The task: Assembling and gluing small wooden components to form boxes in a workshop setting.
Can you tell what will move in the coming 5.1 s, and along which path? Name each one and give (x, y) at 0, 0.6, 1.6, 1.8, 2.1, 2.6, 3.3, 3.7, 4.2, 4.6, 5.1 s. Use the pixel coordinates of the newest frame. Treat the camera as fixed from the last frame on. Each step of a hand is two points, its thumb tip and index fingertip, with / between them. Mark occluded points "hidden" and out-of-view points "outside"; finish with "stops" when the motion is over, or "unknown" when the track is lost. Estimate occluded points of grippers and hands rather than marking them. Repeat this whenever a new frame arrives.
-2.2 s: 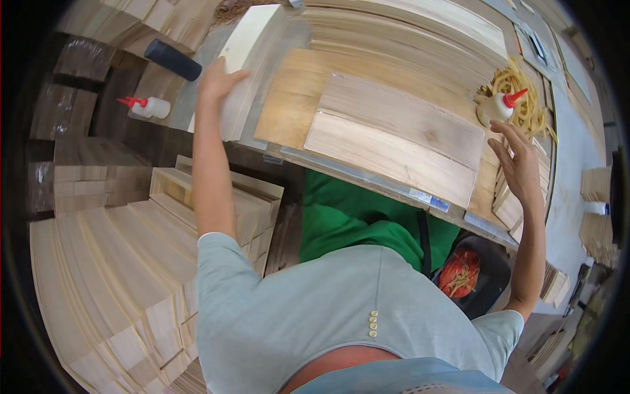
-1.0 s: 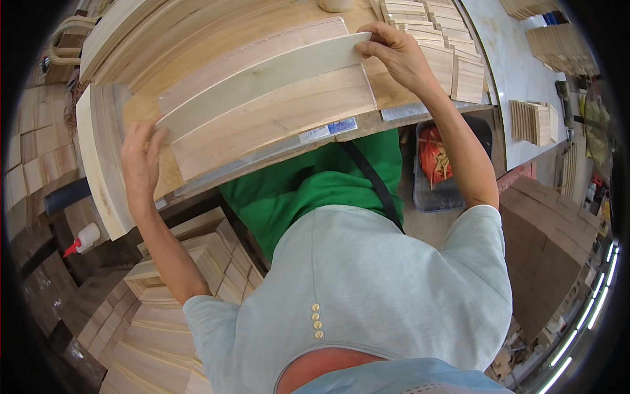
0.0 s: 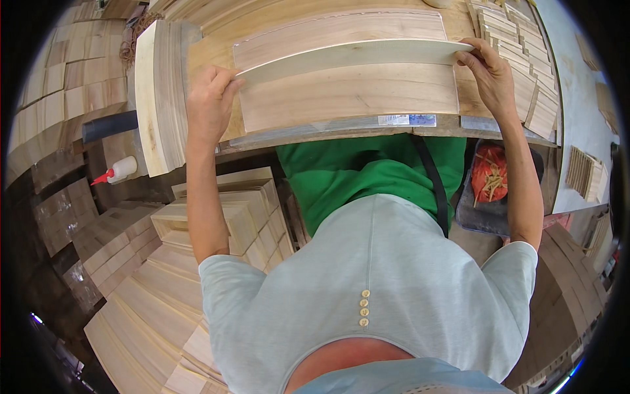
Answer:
long thin plywood base panel: (349, 54) (378, 54) (381, 54) (379, 53) (377, 55) (379, 54) (375, 54) (383, 54) (325, 64) stops
small square wooden end piece: hidden (516, 94) (505, 97) (505, 96) (504, 94) (477, 84) (467, 87) (467, 86) (467, 86) (474, 89) (472, 89)
small square wooden end piece: hidden hidden hidden hidden (531, 84) (531, 84) (531, 84) (518, 88) (384, 76) (199, 128) (214, 116)
left hand: (239, 81)/(237, 72) (308, 64)/(317, 51) (310, 62)/(317, 49) (310, 61)/(317, 48) (312, 61)/(320, 48) (312, 63)/(320, 48) (312, 65)/(318, 45) (319, 79)/(320, 26) (397, 105)/(364, 55) (208, 128)/(199, 121) (227, 116)/(215, 104)
right hand: (463, 54)/(460, 43) (508, 101)/(531, 67) (490, 110)/(531, 95) (487, 110)/(529, 99) (506, 109)/(524, 101) (481, 100)/(494, 85) (469, 105)/(485, 79) (505, 103)/(517, 59) (436, 120)/(470, 38) (486, 63)/(480, 44) (485, 63)/(478, 45)

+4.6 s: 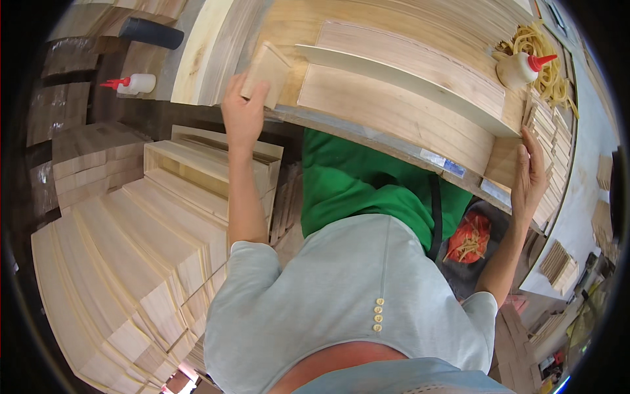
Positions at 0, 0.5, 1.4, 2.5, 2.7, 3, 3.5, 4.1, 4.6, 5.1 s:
long wooden side board with a knot: (415, 56) (415, 56) (415, 56) outside (277, 9) (386, 73) (433, 105) (441, 110) (409, 95) (411, 96)
small square wooden end piece: (266, 75) (289, 72) (302, 81) (302, 81) (302, 81) (302, 81) hidden hidden hidden hidden
left hand: (262, 81)/(254, 70) (287, 80)/(279, 63) (338, 38)/outside (336, 6)/outside (366, 84)/(367, 41) (381, 210)/(422, 182) (334, 131)/(377, 70) (352, 120)/(395, 68) (271, 107)/(304, 32) (277, 101)/(310, 33)
right hand: (523, 146)/(524, 129) (522, 146)/(523, 129) (540, 157)/(543, 141) (445, 161)/(461, 65) (415, 189)/(404, 77) (475, 202)/(506, 126) (501, 200)/(541, 141) (494, 190)/(526, 130) (498, 199)/(524, 135) (502, 199)/(527, 135)

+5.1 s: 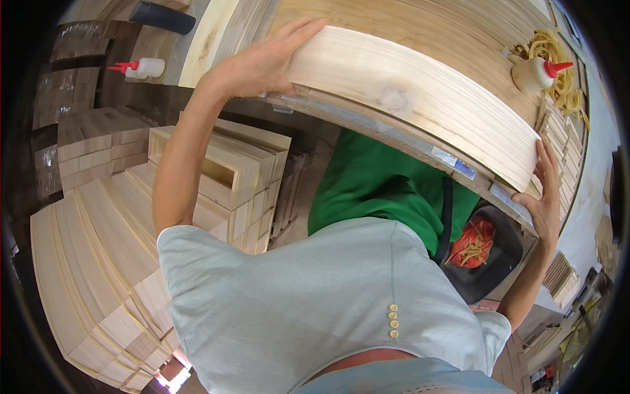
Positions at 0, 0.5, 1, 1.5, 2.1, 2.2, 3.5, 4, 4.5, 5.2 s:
long thin plywood base panel: hidden hidden hidden (452, 73) (455, 90) (456, 91) (437, 76) stops
long plain wooden side board: hidden hidden hidden hidden (471, 59) (471, 59) (449, 46) stops
long wooden side board with a knot: (423, 92) (415, 95) (428, 103) (435, 108) (447, 114) (447, 115) (425, 102) stops
yellow rubber band: hidden hidden hidden hidden hidden hidden hidden (558, 89) (288, 87) (415, 102)
left hand: (286, 90)/(323, 22) (287, 45)/(300, 53) (265, 48)/(281, 52) (268, 50)/(282, 31) (304, 59)/(304, 10) (307, 59)/(304, 11) (325, 35)/(331, 14) (545, 104)/(558, 60) (307, 88)/(319, 69) (279, 56)/(281, 31)
right hand: (511, 203)/(539, 139) (531, 166)/(518, 160) (525, 160)/(510, 147) (527, 175)/(531, 134) (510, 167)/(540, 114) (509, 168)/(540, 115) unknown

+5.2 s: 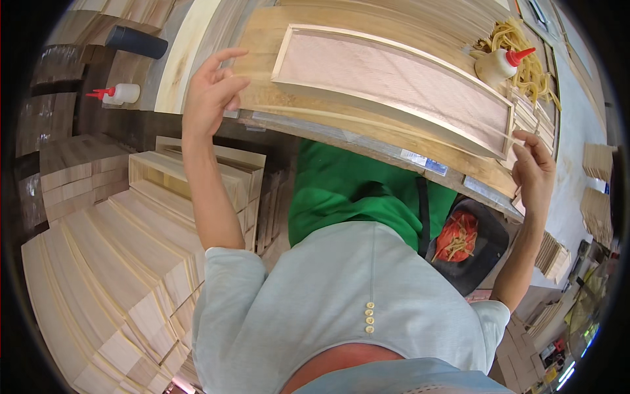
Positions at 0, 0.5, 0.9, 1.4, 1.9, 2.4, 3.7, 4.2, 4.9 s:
long thin plywood base panel: (399, 82) (399, 82) (399, 82) (404, 89) (408, 89) (403, 99) (397, 103) stops
long plain wooden side board: (408, 51) (408, 51) (408, 51) (416, 58) (425, 58) (408, 124) (394, 132) stops
long wooden side board with a knot: (389, 108) (389, 108) (389, 108) (399, 114) (413, 116) (438, 76) (411, 69) stops
small square wooden end piece: (509, 131) (509, 131) (509, 131) (509, 135) (508, 131) (509, 134) (494, 141) stops
small square wooden end piece: (282, 53) (282, 53) (282, 53) (281, 55) (273, 51) (280, 61) (282, 67) stops
yellow rubber band: (379, 110) (398, 70) (405, 48) (404, 82) (400, 120) (401, 132) hidden hidden hidden
yellow rubber band: hidden hidden hidden hidden hidden hidden (539, 82) (497, 118) (393, 116)
left hand: (248, 78)/(249, 53) (285, 50)/(288, 28) (280, 27)/(290, 29) (274, 31)/(286, 30) (257, 42)/(271, 46) (228, 63)/(246, 46) (210, 75)/(220, 60) (452, 129)/(477, 89) (255, 90)/(254, 61)
right hand: (514, 143)/(511, 130) (513, 121)/(509, 102) (514, 104)/(503, 101) (510, 110)/(499, 102) (511, 119)/(497, 119) (514, 141)/(504, 126) (538, 78)/(541, 80) (532, 115)/(528, 94) (521, 159)/(522, 141)

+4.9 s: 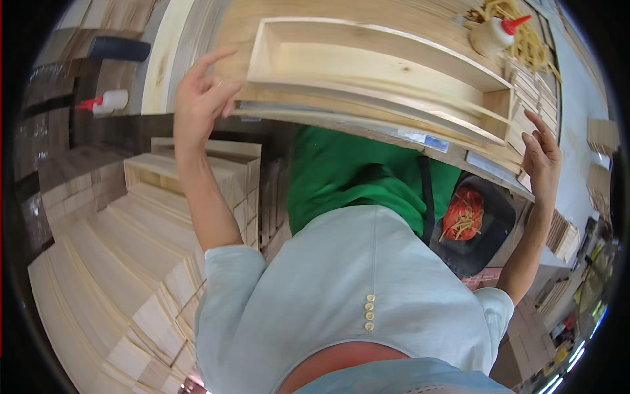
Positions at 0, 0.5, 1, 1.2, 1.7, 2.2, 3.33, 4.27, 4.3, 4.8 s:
long wooden side board with a knot: (396, 42) (396, 42) (396, 42) (396, 42) (415, 46) (415, 39) (417, 43) (381, 33) stops
small square wooden end piece: (497, 113) (497, 113) (497, 113) (497, 113) (487, 111) (489, 110) hidden (484, 116) stops
small square wooden end piece: (266, 51) (266, 51) (266, 51) (266, 51) (272, 55) hidden (276, 39) (267, 40) (267, 41) (264, 47)
yellow rubber band: (384, 94) (384, 58) (377, 106) (378, 106) (388, 108) (388, 106) (388, 111) (366, 102) stops
left hand: (236, 81)/(232, 52) (258, 47)/(266, 24) (249, 25)/(264, 21) (250, 24)/(266, 21) (282, 87)/(289, 10) (284, 89)/(302, 14) (361, 103)/(364, 59) (267, 81)/(301, 62) (256, 78)/(291, 60) (246, 83)/(270, 63)
right hand: (524, 133)/(524, 114) (512, 105)/(507, 85) (511, 89)/(498, 82) (508, 91)/(497, 81) (479, 130)/(492, 73) (483, 131)/(491, 68) (472, 146)/(485, 73) (482, 136)/(474, 61) (482, 138)/(475, 64) (480, 146)/(477, 68)

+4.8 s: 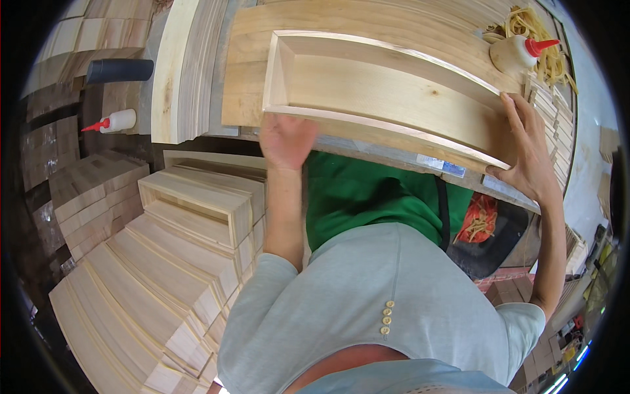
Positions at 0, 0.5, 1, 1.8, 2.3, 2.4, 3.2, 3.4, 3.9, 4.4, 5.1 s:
long thin plywood base panel: (397, 94) (409, 101) (407, 100) (390, 101) (414, 105) (414, 103) (425, 112) (429, 109) (399, 90) (406, 81) (188, 187)
long plain wooden side board: (387, 122) (404, 125) (400, 126) (389, 127) (401, 133) (401, 132) (405, 138) (397, 135) (383, 107) (411, 112) (207, 195)
long wooden side board with a knot: (402, 60) (417, 67) (412, 69) (385, 72) (426, 75) (428, 73) (441, 81) (444, 81) (414, 67) (409, 51) (178, 157)
small square wooden end piece: (504, 134) (509, 135) (516, 149) (521, 131) (519, 149) (520, 148) (491, 137) (490, 131) (509, 129) (507, 126) (277, 168)
small square wooden end piece: (279, 72) (292, 82) (290, 70) (275, 75) (281, 78) (280, 77) (305, 84) (319, 89) (284, 85) (296, 72) hidden
yellow rubber band: (385, 128) (404, 135) (397, 134) (409, 141) (415, 146) (416, 144) (427, 150) (433, 150) (385, 123) (411, 129) (198, 214)
left hand: (261, 108)/(286, 83) (313, 121)/(311, 37) (296, 79)/(275, 44) (294, 80)/(264, 44) (317, 128)/(332, 35) (322, 130)/(334, 35) (393, 83)/(383, 49) (498, 187)/(495, 164) (489, 169)/(487, 154) (409, 121)/(402, 111) (294, 256)/(278, 255)
right hand: (498, 171)/(501, 93) (506, 174)/(512, 100) (458, 78)/(454, 44) (331, 31)/(349, 31) (531, 149)/(533, 115) (531, 136)/(526, 112) (524, 116)/(514, 115) (526, 117)/(515, 115) (519, 131)/(526, 93) (498, 154)/(502, 90) (228, 168)/(237, 153)

